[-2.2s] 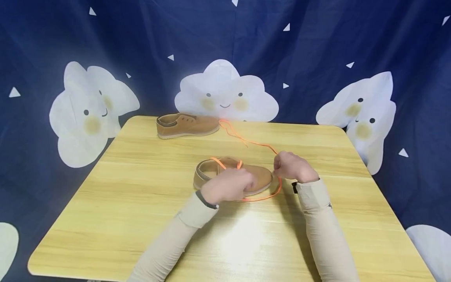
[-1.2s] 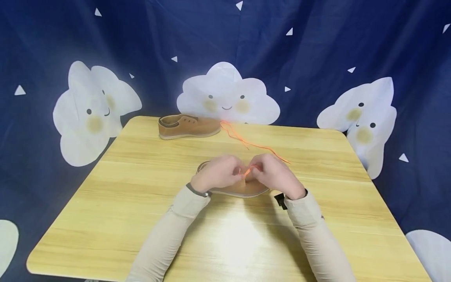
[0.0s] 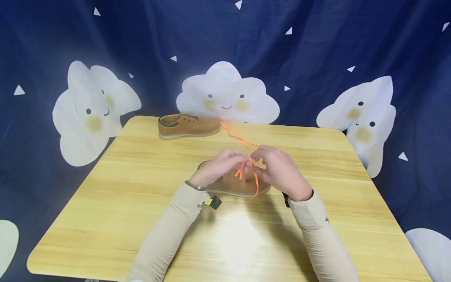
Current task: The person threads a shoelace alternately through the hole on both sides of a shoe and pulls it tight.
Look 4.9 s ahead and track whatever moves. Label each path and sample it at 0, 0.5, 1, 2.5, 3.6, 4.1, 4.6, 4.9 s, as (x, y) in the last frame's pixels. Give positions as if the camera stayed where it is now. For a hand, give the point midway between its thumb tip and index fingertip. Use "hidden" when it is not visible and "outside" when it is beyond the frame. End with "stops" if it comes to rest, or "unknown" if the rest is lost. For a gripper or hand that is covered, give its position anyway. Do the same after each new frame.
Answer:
left hand: (249, 163) (250, 157) (254, 158) (231, 166) (232, 170) (234, 168) (238, 168) (235, 170)
right hand: (251, 166) (253, 147) (250, 158) (237, 157) (256, 187) stops

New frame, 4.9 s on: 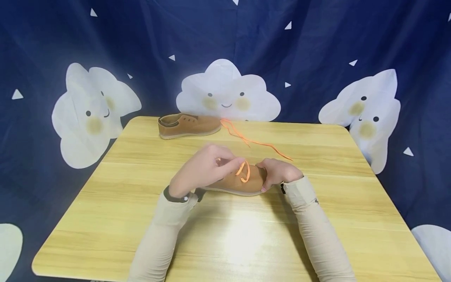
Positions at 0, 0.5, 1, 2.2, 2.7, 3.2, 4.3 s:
left hand: (235, 170) (230, 171) (213, 174) (237, 158) (240, 159) (239, 163) (237, 170)
right hand: (257, 185) (257, 184) (257, 183) (243, 167) (243, 166) (245, 161) (243, 178)

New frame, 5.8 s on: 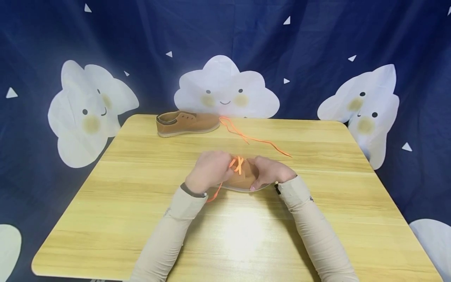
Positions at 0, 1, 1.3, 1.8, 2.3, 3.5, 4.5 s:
orange shoelace: (237, 165) (236, 165) (237, 173) (228, 166) (240, 161) (238, 166) (238, 166)
left hand: (224, 171) (225, 177) (228, 184) (220, 164) (229, 161) (227, 172) (227, 171)
right hand: (245, 180) (238, 168) (230, 183) (230, 177) (241, 142) (237, 160) (234, 162)

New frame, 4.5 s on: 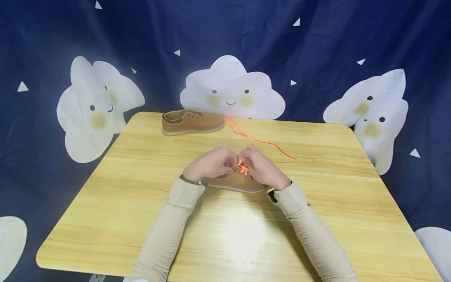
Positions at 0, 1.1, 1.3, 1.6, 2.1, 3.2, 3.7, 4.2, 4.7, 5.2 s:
right hand: (239, 163) (238, 163) (238, 164) (237, 165) (236, 165) (238, 167) (238, 168) (237, 167) (252, 170) (252, 175)

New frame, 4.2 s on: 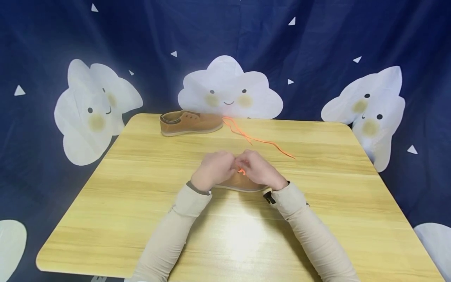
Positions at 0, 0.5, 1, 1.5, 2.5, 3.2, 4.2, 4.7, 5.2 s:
orange shoelace: (242, 171) (242, 165) (243, 165) (236, 168) (234, 168) stops
left hand: (230, 172) (231, 172) (227, 175) (200, 205) (211, 198) (220, 192) (222, 196) (221, 195) (217, 191)
right hand: (235, 166) (250, 170) (250, 175) (250, 175) (241, 159) (232, 168) (230, 170) (241, 169) (238, 164)

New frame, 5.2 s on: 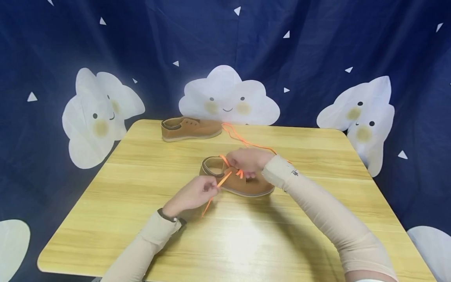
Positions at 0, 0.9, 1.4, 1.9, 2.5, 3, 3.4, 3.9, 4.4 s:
left hand: (216, 194) (220, 190) (203, 160) (205, 168) (205, 168) (208, 163) (228, 160) stops
right hand: (236, 168) (233, 165) (252, 177) (239, 162) (210, 156) (213, 136) (236, 151) (235, 171) (235, 169)

